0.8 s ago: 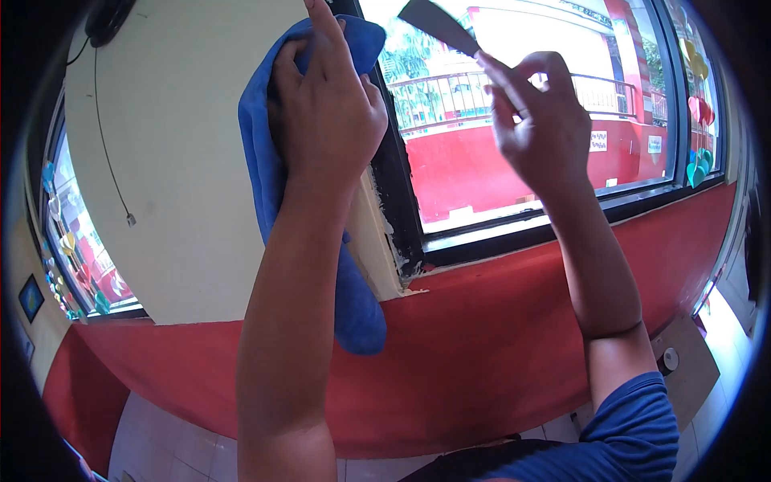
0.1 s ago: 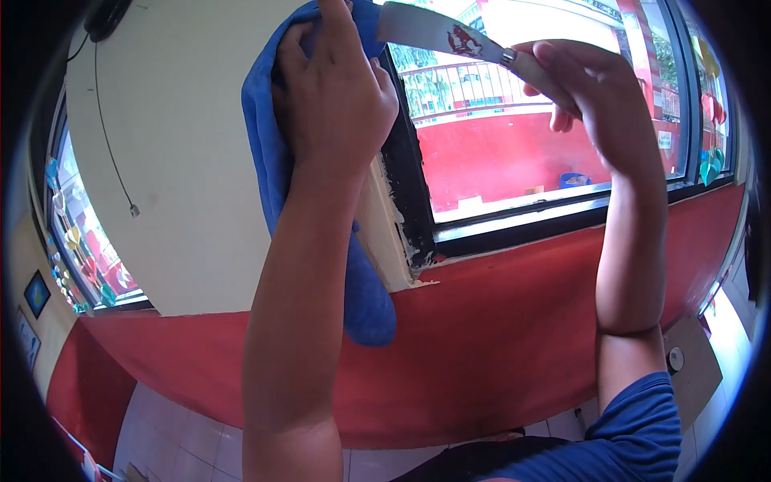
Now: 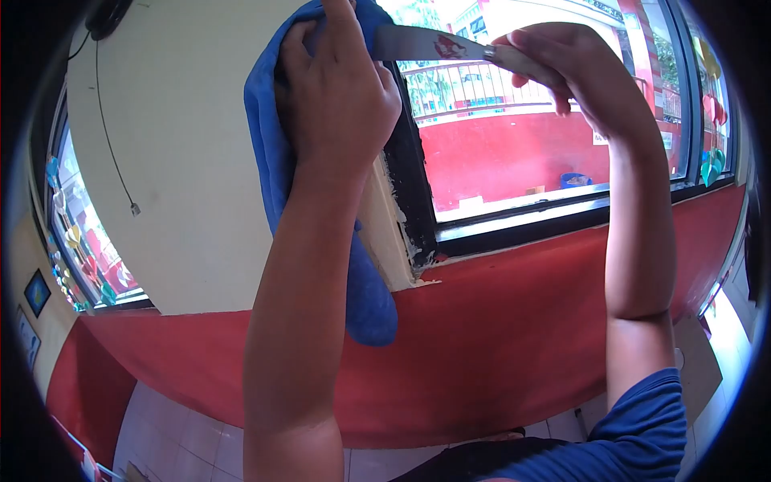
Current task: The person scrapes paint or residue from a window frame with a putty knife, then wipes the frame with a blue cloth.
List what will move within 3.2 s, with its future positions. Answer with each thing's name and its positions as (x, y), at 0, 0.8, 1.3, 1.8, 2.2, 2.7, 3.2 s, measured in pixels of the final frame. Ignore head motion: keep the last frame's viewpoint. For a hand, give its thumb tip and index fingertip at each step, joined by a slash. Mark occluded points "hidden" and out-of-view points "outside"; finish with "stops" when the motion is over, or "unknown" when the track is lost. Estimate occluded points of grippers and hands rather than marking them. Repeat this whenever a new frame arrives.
blue cloth: (275, 157) (276, 159) (275, 162) (274, 161) (275, 165) (270, 171) (285, 278)
putty knife: (477, 51) (434, 18) outside outside outside outside (508, 292)
left hand: (366, 63)/outside (371, 61)/outside (374, 64)/(361, 4) (391, 68)/(358, 1) (391, 76)/(360, 1) (358, 64)/outside (403, 111)/(447, 69)
right hand: (518, 35)/(499, 42) outside (434, 47)/outside (377, 36)/(385, 15) (384, 32)/(398, 25) (491, 8)/outside (493, 320)/(523, 247)

